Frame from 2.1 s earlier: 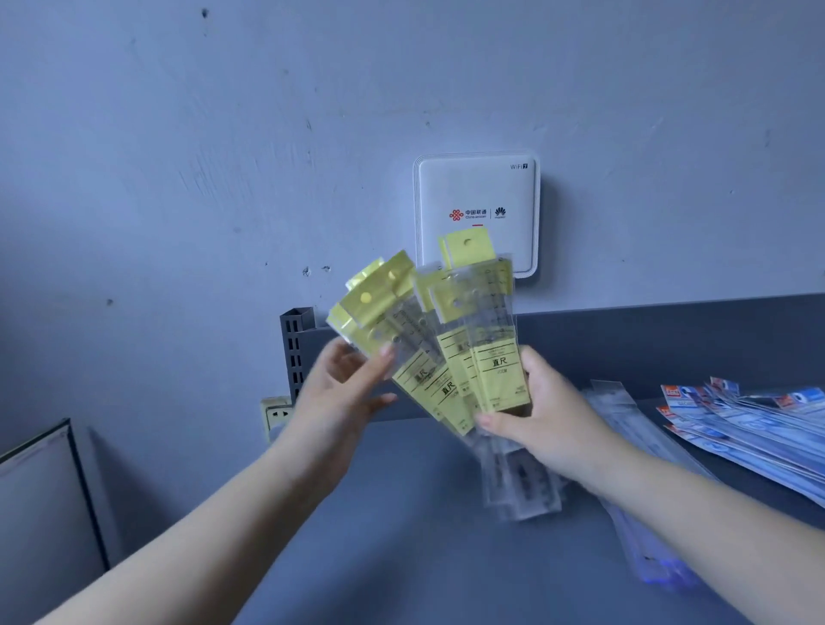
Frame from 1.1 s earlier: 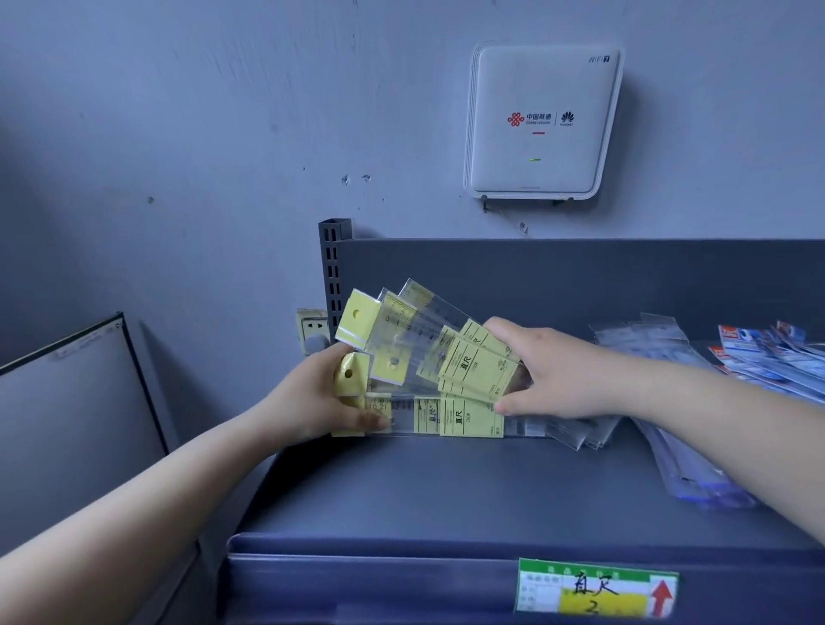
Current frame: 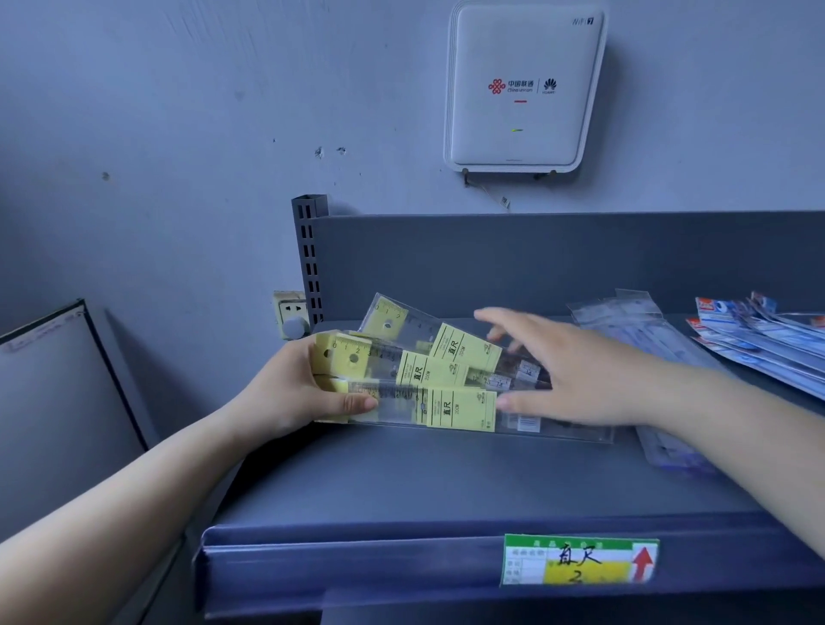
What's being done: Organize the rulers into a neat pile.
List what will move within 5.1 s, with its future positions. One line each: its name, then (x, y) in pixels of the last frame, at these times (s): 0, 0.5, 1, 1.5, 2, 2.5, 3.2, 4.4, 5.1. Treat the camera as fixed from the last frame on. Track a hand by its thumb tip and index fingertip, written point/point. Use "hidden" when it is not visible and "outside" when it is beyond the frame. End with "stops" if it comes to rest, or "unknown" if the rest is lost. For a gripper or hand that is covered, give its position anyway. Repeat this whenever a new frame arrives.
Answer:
bundle of yellow-labelled rulers: (462, 387) (465, 389) (465, 389) (451, 389) (443, 387) (440, 394) (447, 391) (456, 306) (483, 268)
left hand: (369, 409)/(374, 364) (385, 407)/(375, 363) (380, 407)/(374, 367) (379, 410)/(368, 341) (382, 405)/(364, 328) (375, 401)/(367, 355) (426, 408)/(402, 349) (376, 263)/(309, 216) (496, 233)/(498, 194)
right hand: (486, 406)/(462, 310) (523, 393)/(502, 355) (514, 417)/(499, 326) (443, 417)/(426, 305) (438, 392)/(401, 336) (417, 422)/(384, 324) (431, 412)/(436, 366) (437, 331)/(446, 307) (512, 194)/(514, 196)

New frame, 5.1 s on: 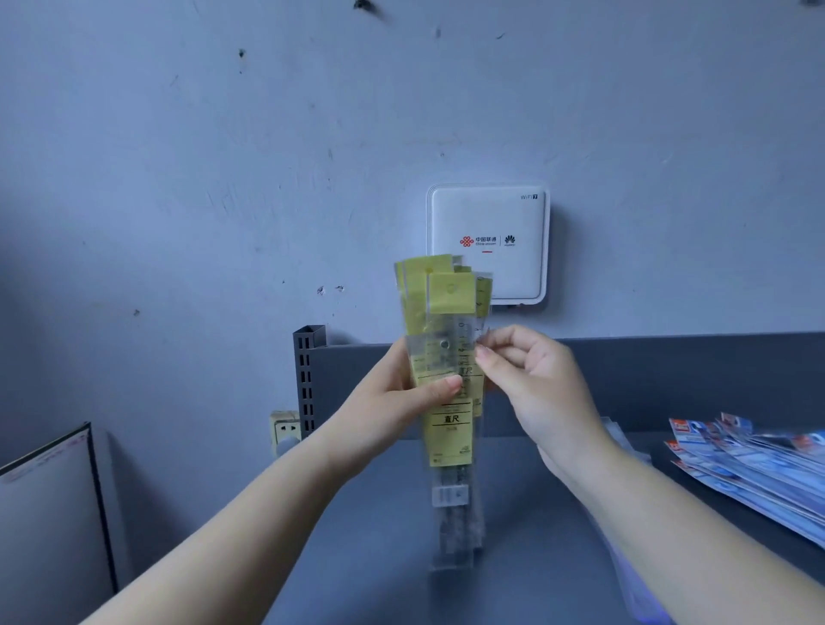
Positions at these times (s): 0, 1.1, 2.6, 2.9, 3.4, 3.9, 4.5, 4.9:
bundle of yellow-labelled rulers: (449, 410) (455, 402) (459, 415) (460, 403) (459, 406) (452, 417) (433, 522) (438, 516)
left hand: (457, 381)/(460, 344) (444, 359)/(447, 319) (441, 341)/(429, 310) (465, 358)/(436, 300) (457, 356)/(443, 309) (385, 349)/(321, 310) (416, 537)/(412, 488) (425, 529)/(417, 483)
right hand: (470, 346)/(470, 351) (450, 370)/(469, 315) (471, 345)/(470, 334) (468, 350)/(500, 303) (486, 329)/(457, 325) (464, 482)/(458, 431) (453, 521)/(434, 420) (475, 522)/(456, 454)

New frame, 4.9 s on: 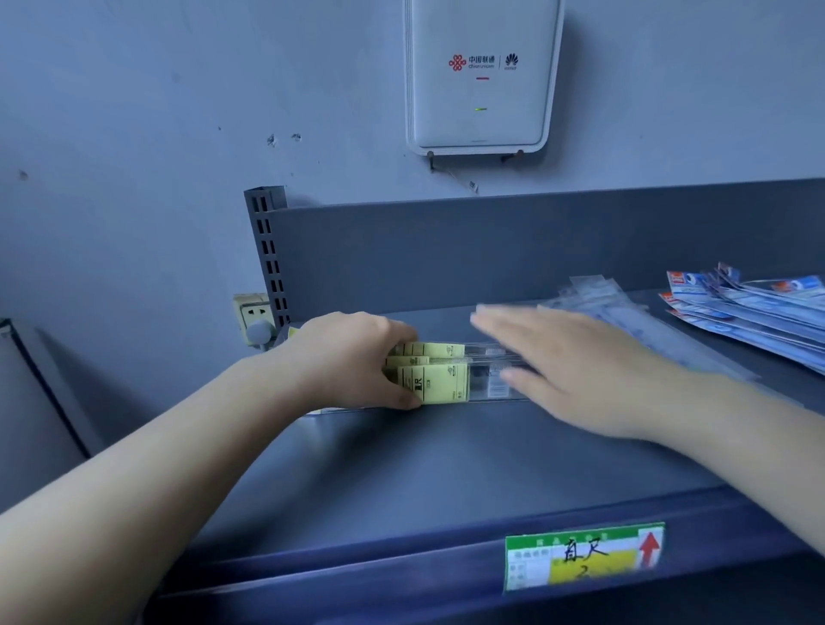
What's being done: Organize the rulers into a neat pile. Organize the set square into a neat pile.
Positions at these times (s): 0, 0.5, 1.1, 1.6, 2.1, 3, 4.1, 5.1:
bundle of yellow-labelled rulers: (438, 375) (440, 378) (435, 380) (430, 383) (428, 246) (439, 260) (408, 342) (408, 342)
bundle of clear purple rulers: (651, 338) (651, 338) (651, 338) (651, 338) (651, 338) (651, 338) (651, 338) (779, 346)
left hand: (426, 387)/(413, 346) (431, 387)/(422, 342) (428, 383)/(425, 316) (399, 387)/(403, 354) (407, 225)/(372, 178) (432, 299)/(459, 250) (587, 347)/(551, 311) (633, 326)/(637, 298)
right hand: (485, 373)/(458, 309) (448, 383)/(427, 308) (437, 387)/(425, 340) (437, 394)/(434, 367) (417, 278)/(413, 247) (436, 291)/(419, 238) (650, 317)/(629, 291) (631, 352)/(632, 347)

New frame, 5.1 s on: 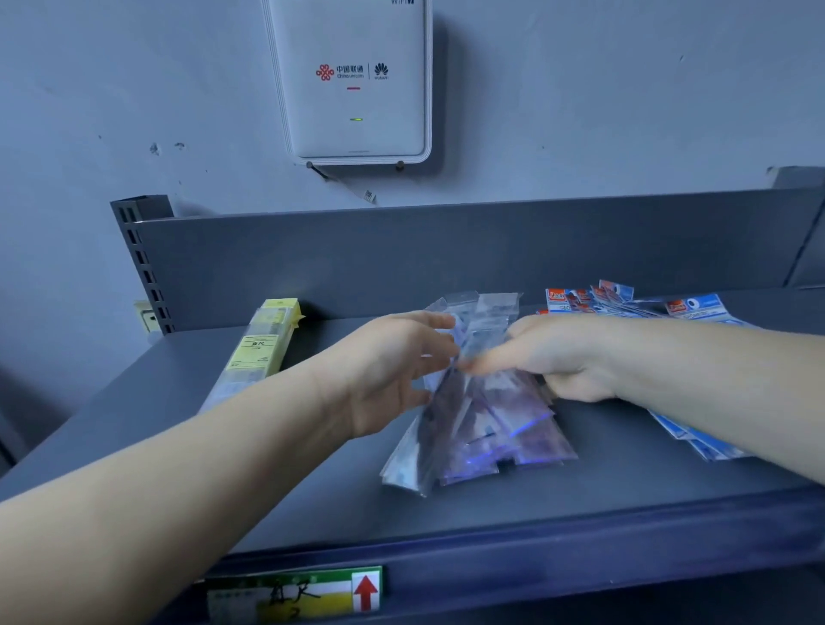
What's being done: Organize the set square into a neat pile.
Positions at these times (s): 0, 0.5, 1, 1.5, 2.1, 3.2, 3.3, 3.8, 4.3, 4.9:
bundle of clear purple rulers: (474, 393) (488, 386) (495, 366) (465, 270) (462, 290) (441, 362) (432, 373) (417, 384) (430, 392) (437, 398)
left hand: (447, 352)/(464, 321) (452, 356)/(457, 357) (475, 359)/(488, 357) (455, 305)/(449, 226) (473, 309)/(455, 236) (339, 341)/(311, 221) (367, 376)/(359, 267) (376, 402)/(379, 353) (373, 424)/(368, 374) (378, 430)/(391, 374)

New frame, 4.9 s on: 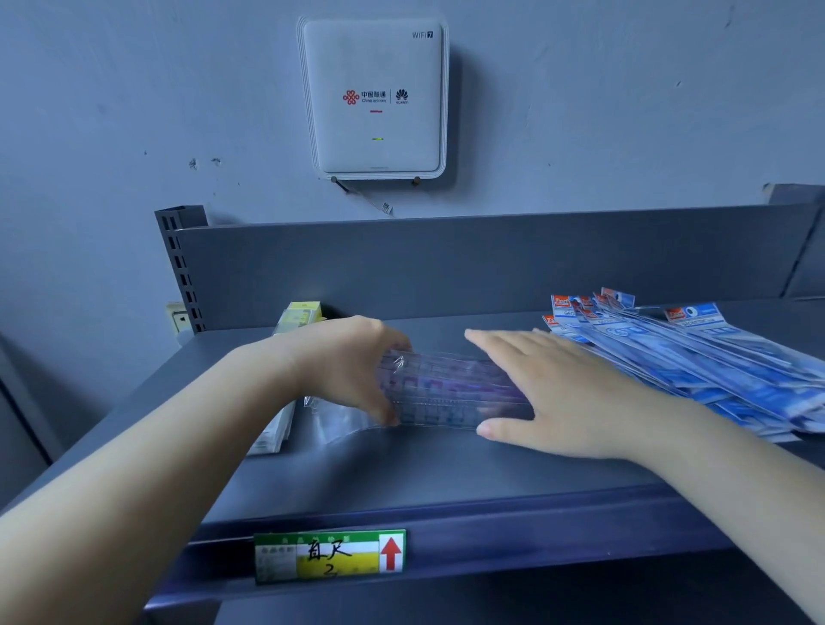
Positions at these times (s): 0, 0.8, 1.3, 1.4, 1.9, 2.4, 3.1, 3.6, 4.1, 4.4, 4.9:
bundle of clear purple rulers: (451, 390) (460, 391) (454, 392) (453, 392) (444, 388) (427, 391) (440, 301) (434, 299) (432, 291) (420, 301) (414, 353)
left hand: (398, 418)/(409, 369) (458, 405)/(455, 333) (449, 405)/(446, 336) (453, 407)/(446, 338) (430, 406)/(428, 329) (421, 409)/(425, 338) (438, 291)/(422, 246) (428, 300)/(421, 238) (421, 314)/(419, 255) (414, 296)/(434, 289) (403, 322)/(421, 333)
right hand: (468, 420)/(456, 325) (471, 418)/(455, 358) (473, 397)/(452, 334) (474, 396)/(453, 332) (472, 400)/(449, 341) (444, 412)/(430, 361) (410, 309)/(418, 258) (424, 329)/(414, 258) (426, 332)/(429, 265) (420, 322)/(394, 289) (409, 333)/(400, 349)

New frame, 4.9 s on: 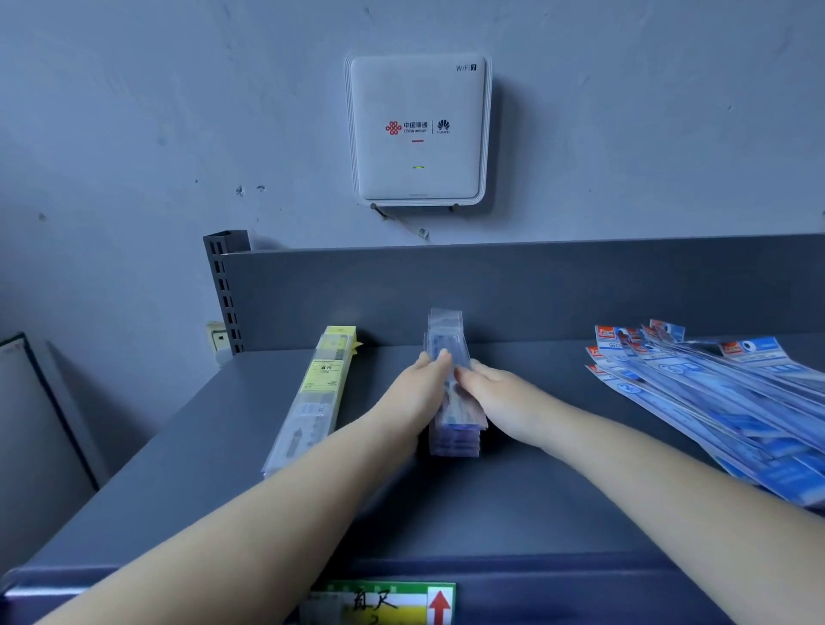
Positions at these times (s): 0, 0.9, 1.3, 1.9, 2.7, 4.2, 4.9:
bundle of blue-packaged set squares: (722, 399) (722, 399) (722, 399) (722, 399) (755, 416) (745, 387) (756, 305)
left hand: (444, 353)/(461, 364) (654, 381)/(629, 326) (755, 407)/(699, 365) (702, 324)/(665, 338) (701, 329)/(714, 370) (761, 354)/(718, 329) (823, 319)/(724, 262)
right hand: (449, 364)/(438, 379) (701, 367)/(674, 320) outside/(824, 360) outside (812, 338)/(805, 377) (800, 364)/(767, 344) (816, 350)/(799, 279)

